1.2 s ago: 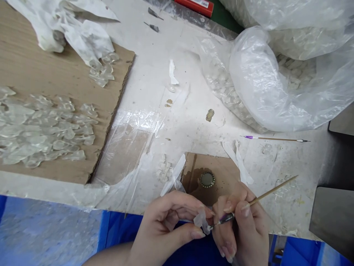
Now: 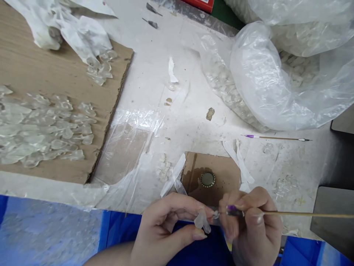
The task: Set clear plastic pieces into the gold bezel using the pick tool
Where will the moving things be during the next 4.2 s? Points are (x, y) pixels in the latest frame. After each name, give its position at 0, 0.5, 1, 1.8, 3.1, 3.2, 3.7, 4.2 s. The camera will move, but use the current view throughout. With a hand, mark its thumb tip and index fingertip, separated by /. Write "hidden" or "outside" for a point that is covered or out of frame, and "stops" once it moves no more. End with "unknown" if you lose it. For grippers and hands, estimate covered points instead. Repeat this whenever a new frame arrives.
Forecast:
wooden pick tool with purple tip: (279, 214) (259, 219) (265, 210) (272, 216) (245, 225) (247, 226) (248, 228) (246, 244)
clear plastic piece: (202, 221) (194, 215) (198, 215) (200, 215) (201, 244) (200, 244) (204, 235) (202, 238)
left hand: (205, 235)/(203, 211) (203, 221)/(200, 202) (207, 221)/(203, 204) (211, 221)/(206, 206) (208, 253)/(219, 233) (210, 254)/(219, 234) (215, 255)/(213, 222) (222, 265)/(214, 229)
right hand: (252, 205)/(237, 214) (218, 185)/(217, 187) (239, 205)/(231, 207) (236, 211)/(228, 212) (219, 229)/(223, 215) (221, 225)/(225, 215) (215, 236)/(231, 226) (211, 240)/(216, 244)

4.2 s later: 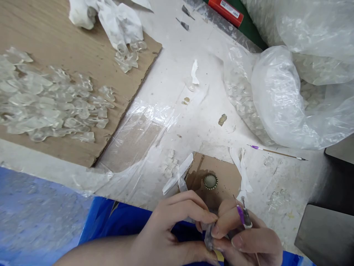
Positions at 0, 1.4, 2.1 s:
wooden pick tool with purple tip: (254, 248) (247, 229) (246, 231)
left hand: outside/(221, 231) (210, 234)/(212, 227) (210, 236)/(214, 230)
right hand: (218, 241)/(226, 245) (215, 235)/(229, 229) (217, 238)/(227, 231)

